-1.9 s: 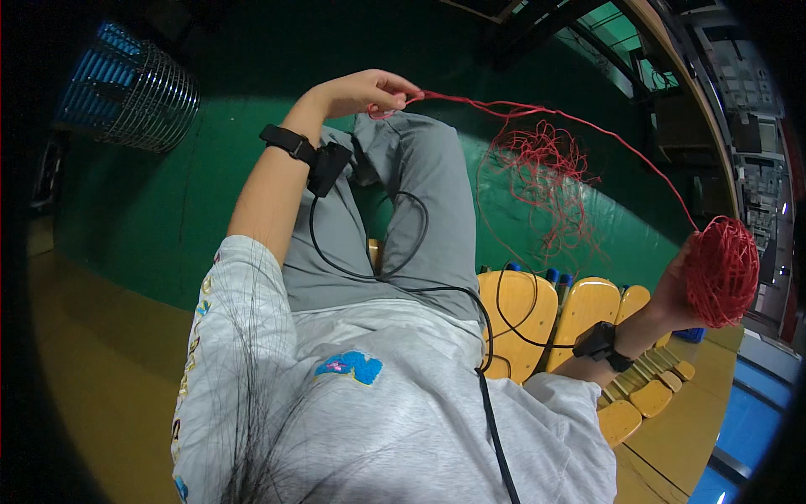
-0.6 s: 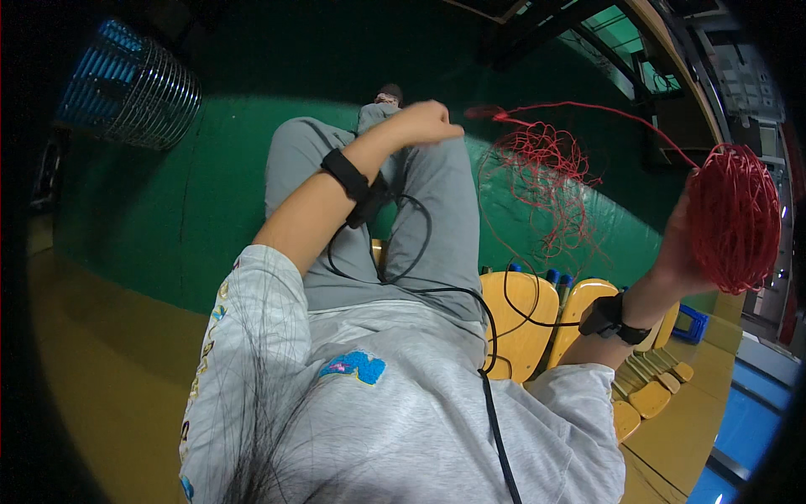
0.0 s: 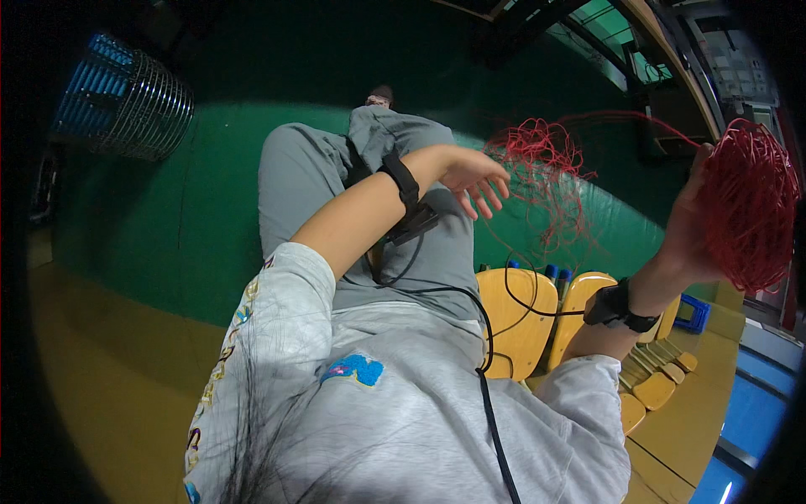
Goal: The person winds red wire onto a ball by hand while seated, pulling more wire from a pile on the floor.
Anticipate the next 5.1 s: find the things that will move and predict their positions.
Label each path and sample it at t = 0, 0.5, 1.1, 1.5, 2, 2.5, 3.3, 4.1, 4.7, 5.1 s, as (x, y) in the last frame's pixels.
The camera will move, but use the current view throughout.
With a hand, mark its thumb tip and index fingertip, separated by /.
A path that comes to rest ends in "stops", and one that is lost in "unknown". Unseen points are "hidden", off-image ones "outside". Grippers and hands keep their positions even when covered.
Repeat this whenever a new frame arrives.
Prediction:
ball of red wire: (749, 205) (755, 229) (746, 239) (750, 237) (756, 221) (758, 235) (715, 255) (740, 280) (774, 346) (772, 306)
left hand: (509, 179)/(503, 197) (479, 86)/(493, 93) (536, 203)/(553, 192) (528, 160)/(537, 146) (492, 187)/(517, 154) (396, 99)/(401, 101) (395, 80)/(397, 75) (401, 124)/(428, 85) (489, 118)/(478, 106) (442, 112)/(451, 111)
right hand: (754, 266)/(764, 187) (765, 298)/(766, 191) (761, 286)/(760, 203) (758, 294)/(756, 202) (771, 270)/(762, 189) (772, 273)/(769, 223) (727, 280)/(724, 245) (735, 302)/(727, 218) (762, 351)/(768, 280) (763, 345)/(767, 255)

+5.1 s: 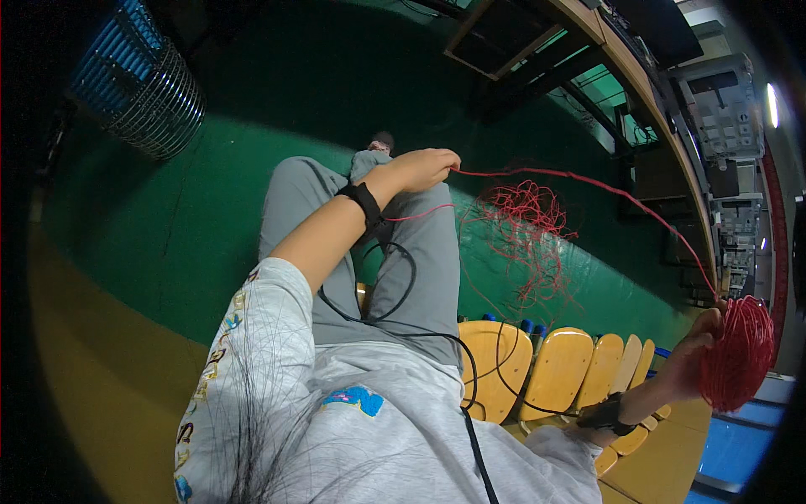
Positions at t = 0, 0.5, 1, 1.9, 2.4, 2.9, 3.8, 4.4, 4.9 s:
ball of red wire: (738, 353) (704, 325) (696, 335) (683, 310) (665, 282) (659, 269) (591, 209) (551, 227) (547, 237)
loose tangled red wire: (526, 224) (532, 225) (536, 225) (533, 224) (539, 224) (538, 224) (606, 283) (612, 254) (612, 248)
left hand: (446, 171)/(455, 171) (461, 166)/(463, 173) (416, 122)/(424, 143) (412, 131)/(417, 138) (410, 145)/(409, 141) (405, 160)/(403, 143) (523, 197)/(527, 175) (530, 166)/(530, 174) (527, 170)/(523, 172)
right hand: (729, 387)/(735, 310) (710, 354)/(709, 305) (699, 367)/(700, 316) (694, 346)/(699, 302) (683, 315)/(676, 268) (681, 303)/(673, 255) (632, 238)/(608, 196) (598, 244)/(565, 204) (586, 249)/(563, 223)

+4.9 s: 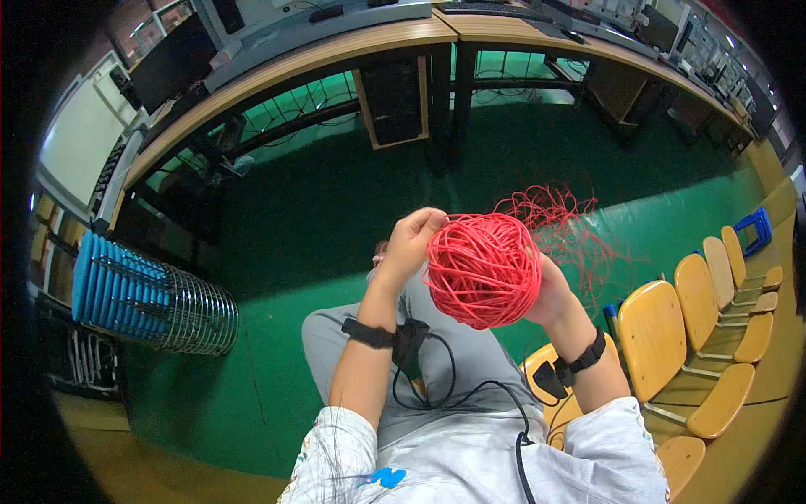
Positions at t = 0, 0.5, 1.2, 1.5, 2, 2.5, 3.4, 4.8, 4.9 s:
ball of red wire: (484, 270) (522, 225) (463, 295) (446, 348) (506, 242) (477, 243) (459, 235) (514, 265) (518, 261)
loose tangled red wire: (558, 224) (584, 249) (544, 232) (542, 234) (578, 243) (562, 240) (540, 261) (458, 269) (460, 269)
left hand: (447, 221)/(449, 223) (456, 258)/(453, 266) (455, 301)/(439, 289) (448, 297)/(438, 294) (450, 270)/(456, 270) (460, 289)/(459, 287) (451, 258)/(427, 222) (415, 254)/(422, 242) (415, 255)/(421, 246)
right hand: (529, 249)/(489, 247) (569, 213)/(517, 199) (466, 310)/(464, 254) (469, 353)/(435, 293) (562, 234)/(497, 210) (482, 259)/(505, 209) (461, 285)/(492, 223) (557, 264)/(523, 249) (562, 259)/(528, 243)

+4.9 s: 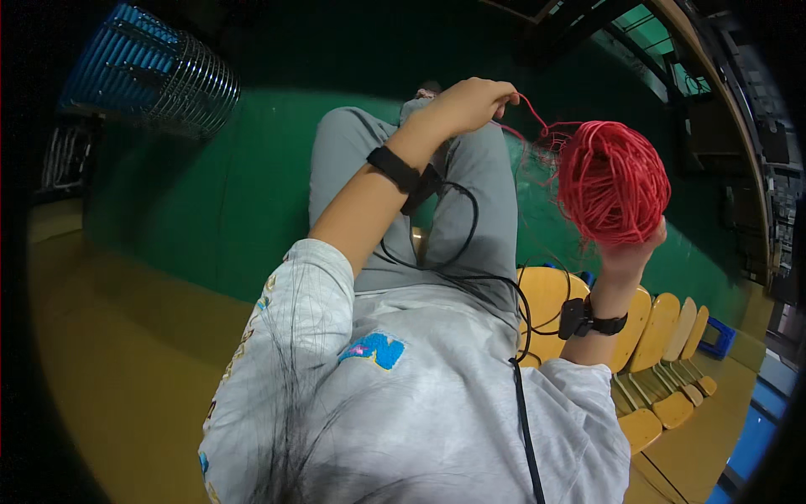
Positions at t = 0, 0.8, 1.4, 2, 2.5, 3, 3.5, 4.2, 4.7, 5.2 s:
ball of red wire: (613, 183) (604, 141) (584, 118) (606, 124) (672, 153) (667, 164) (602, 127) (599, 137) stops
loose tangled red wire: (548, 149) (569, 199) (564, 183) (559, 179) (590, 174) (597, 171) (670, 208) stops
left hand: (514, 105)/(521, 102) (587, 173)/(548, 153) (567, 118)/(563, 122) (569, 121)/(574, 140) (566, 145)/(571, 166) (567, 132)/(561, 128) (604, 167)/(556, 75) (590, 133)/(563, 91) (560, 146)/(552, 87) (557, 143)/(558, 103)
right hand: (654, 213)/(629, 175) (589, 153)/(650, 151) (573, 178)/(672, 170) (630, 169)/(630, 127) (706, 212)/(687, 140) (651, 177)/(701, 186) (583, 152)/(590, 136) (577, 171)/(566, 175) (641, 190)/(652, 139) (599, 179)/(640, 143)

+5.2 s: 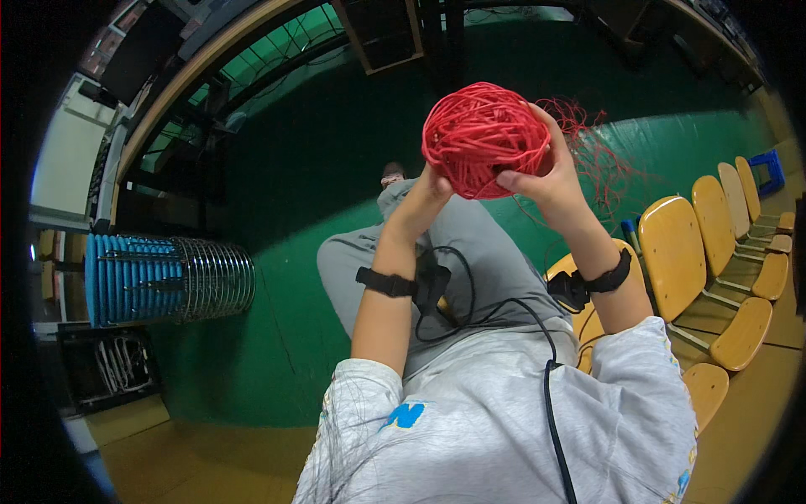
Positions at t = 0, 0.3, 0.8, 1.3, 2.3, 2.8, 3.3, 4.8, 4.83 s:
ball of red wire: (485, 140) (502, 121) (502, 125) (471, 134) (428, 96) (234, 147) (186, 248) (166, 314) (163, 321)
loose tangled red wire: (586, 145) (586, 145) (586, 145) (586, 145) (567, 145) (553, 156) (533, 157) (523, 173) (524, 174)
left hand: (451, 177)/(448, 131) (441, 150)/(472, 183) (481, 133)/(438, 123) (459, 147)/(431, 121) (370, 116)/(402, 78) (189, 194)/(204, 142) (161, 292)/(167, 245) (154, 355)/(151, 315) (151, 358)/(149, 319)
right hand: (501, 175)/(523, 104) (525, 156)/(537, 90) (507, 162)/(515, 108) (499, 185)/(501, 129) (479, 145)/(471, 124) (509, 150)/(514, 147) (482, 183)/(488, 154) (593, 129)/(588, 121) (603, 130)/(598, 123)

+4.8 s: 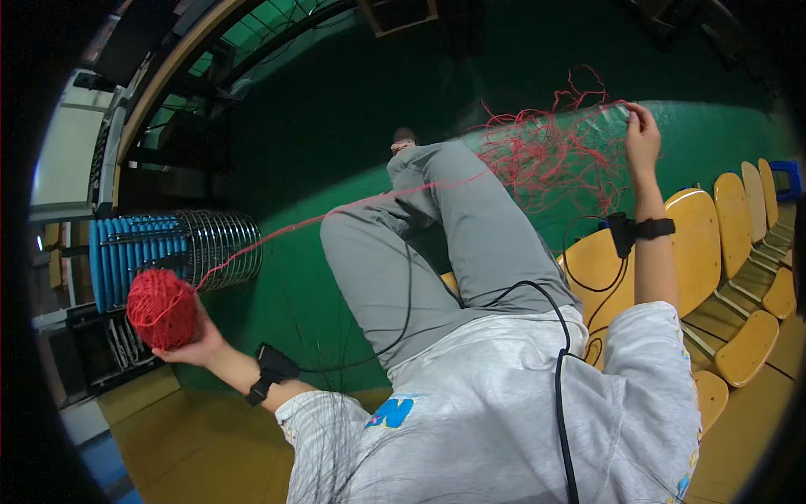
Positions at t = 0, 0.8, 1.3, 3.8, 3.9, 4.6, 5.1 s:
ball of red wire: (162, 309) (145, 366) (148, 399) (168, 336) (172, 313) (180, 235) (266, 214)
loose tangled red wire: (544, 151) (548, 166) (548, 166) (557, 130) (569, 138) (534, 126) (511, 147)
left hand: (152, 349)/(150, 306) (141, 392)/(135, 365) (146, 422)/(139, 400) (151, 377)/(151, 353) (153, 348)/(154, 320) (177, 262)/(164, 251) (296, 230)/(232, 211)
right hand: (631, 112)/(627, 104) (530, 137)/(515, 113) (480, 161)/(467, 153) (707, 47)/(697, 40) (691, 58)/(683, 45) (360, 218)/(359, 213) (331, 147)/(311, 143)

